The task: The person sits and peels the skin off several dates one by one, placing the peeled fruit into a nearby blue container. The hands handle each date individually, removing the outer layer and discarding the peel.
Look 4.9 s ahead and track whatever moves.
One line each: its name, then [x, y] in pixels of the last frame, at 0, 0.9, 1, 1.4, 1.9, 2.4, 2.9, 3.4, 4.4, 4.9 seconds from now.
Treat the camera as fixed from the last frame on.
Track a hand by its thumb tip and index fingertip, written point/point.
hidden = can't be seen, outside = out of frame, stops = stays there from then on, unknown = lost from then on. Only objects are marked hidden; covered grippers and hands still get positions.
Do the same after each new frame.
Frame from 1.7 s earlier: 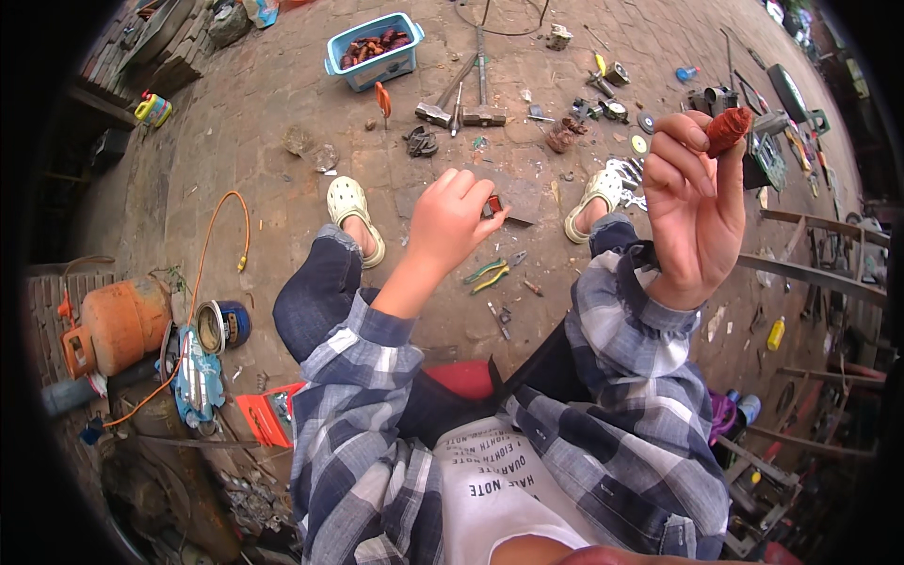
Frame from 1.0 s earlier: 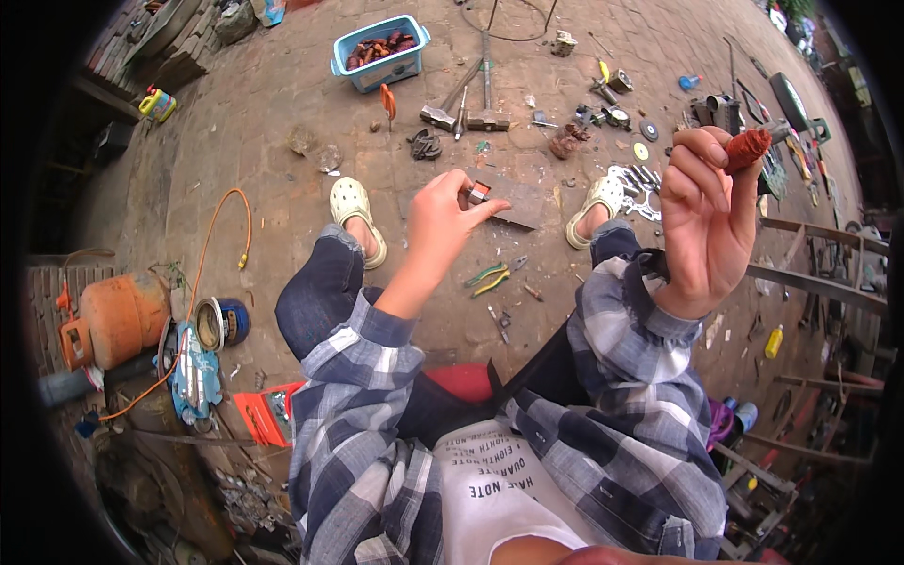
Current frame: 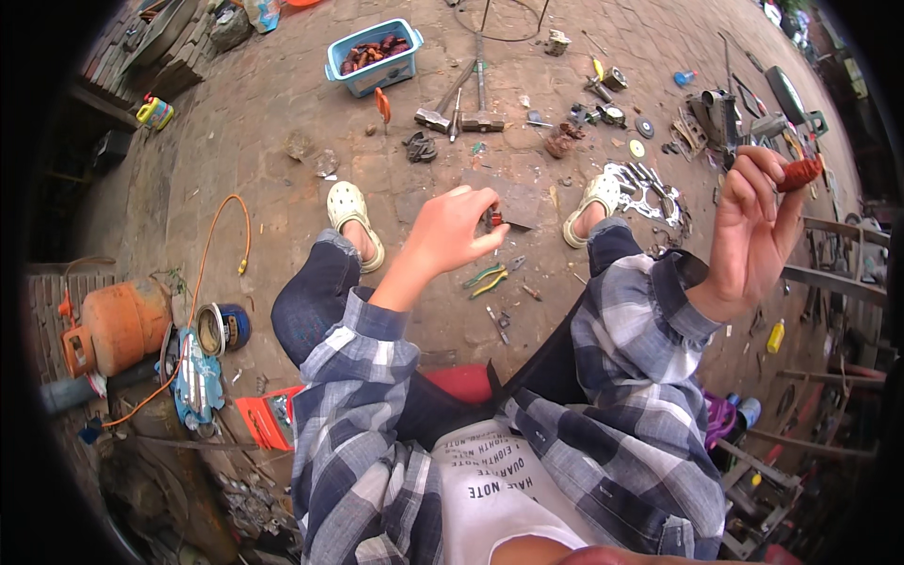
reddish-orange date: [799, 174] [804, 181] [808, 185] [809, 186] [808, 182] [802, 174] [808, 177] [815, 184] [698, 132] [572, 111]
small dark metal piece with orange band: [493, 218] [453, 186] [456, 192] hidden hidden hidden [488, 238] hidden hidden hidden
left hand: [500, 224]/[489, 205] [443, 181]/[468, 173] [449, 185]/[471, 184] [498, 224]/[495, 219] [503, 247]/[504, 246] [509, 266]/[514, 262] [498, 247]/[490, 238] [489, 209]/[497, 188] [523, 236]/[529, 190] [544, 175]/[548, 162]
right hand: [808, 195]/[789, 168] [811, 201]/[794, 177] [814, 204]/[797, 178] [817, 209]/[800, 182] [816, 206]/[797, 177] [810, 196]/[792, 170] [815, 197]/[797, 173] [820, 207]/[801, 172] [719, 143]/[686, 118] [577, 121]/[586, 108]

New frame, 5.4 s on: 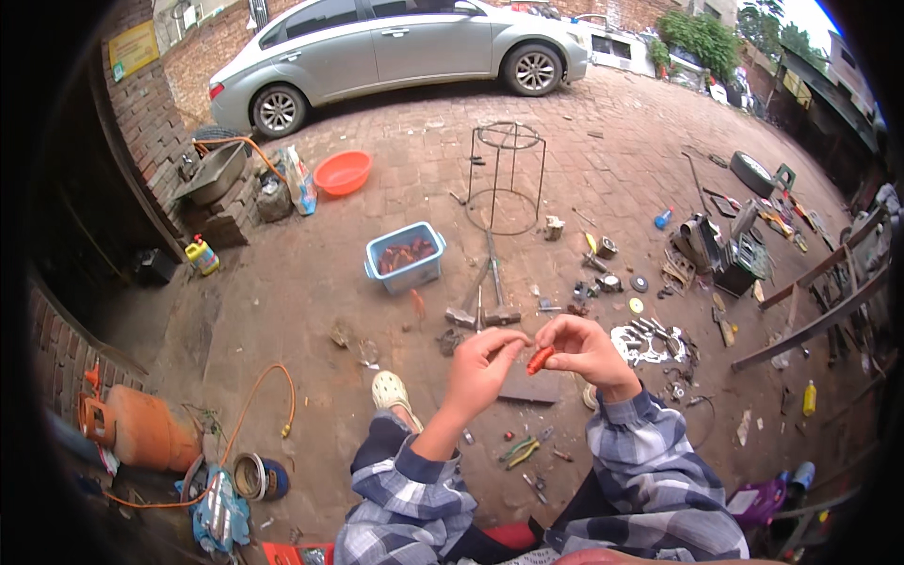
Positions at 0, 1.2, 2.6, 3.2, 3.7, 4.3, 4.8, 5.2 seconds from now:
reddish-orange date: [540, 359] [552, 372] [543, 365] [562, 392] [561, 375] [549, 320] [551, 331] [575, 312]
left hand: [522, 345]/[524, 340] [534, 364]/[536, 370] [534, 366]/[533, 377] [536, 369]/[538, 380] [541, 377]/[542, 388] [542, 374]/[541, 389] [547, 368]/[547, 382] [546, 376]/[547, 389]
right hand: [547, 359]/[545, 339] [559, 378]/[558, 357] [552, 365]/[554, 354] [565, 384]/[568, 369] [566, 372]/[570, 358] [562, 335]/[569, 323] [562, 342]/[566, 330] [581, 325]/[588, 313]

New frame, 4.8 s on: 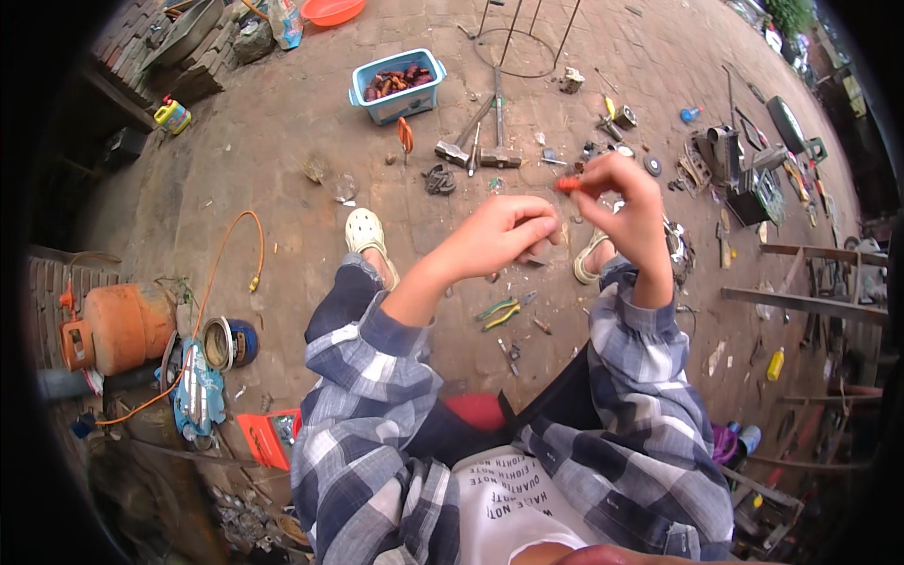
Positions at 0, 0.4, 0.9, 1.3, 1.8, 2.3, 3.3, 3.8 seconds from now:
reddish-orange date: [569, 184] [605, 168] [587, 166] [571, 179] [574, 170] [553, 187] [583, 139] [514, 233]
left hand: [558, 230]/[554, 247] [556, 240]/[554, 256] [544, 235]/[546, 249] [524, 237]/[528, 249] [529, 221]/[533, 234] [526, 217]/[534, 221] [546, 223]/[549, 224] [501, 184]/[501, 197]
right hand: [580, 201]/[589, 188] [611, 187]/[621, 175] [594, 184]/[606, 179] [575, 198]/[590, 187] [578, 188]/[589, 178] [566, 197]/[572, 184] [589, 164]/[603, 151] [531, 237]/[534, 221]

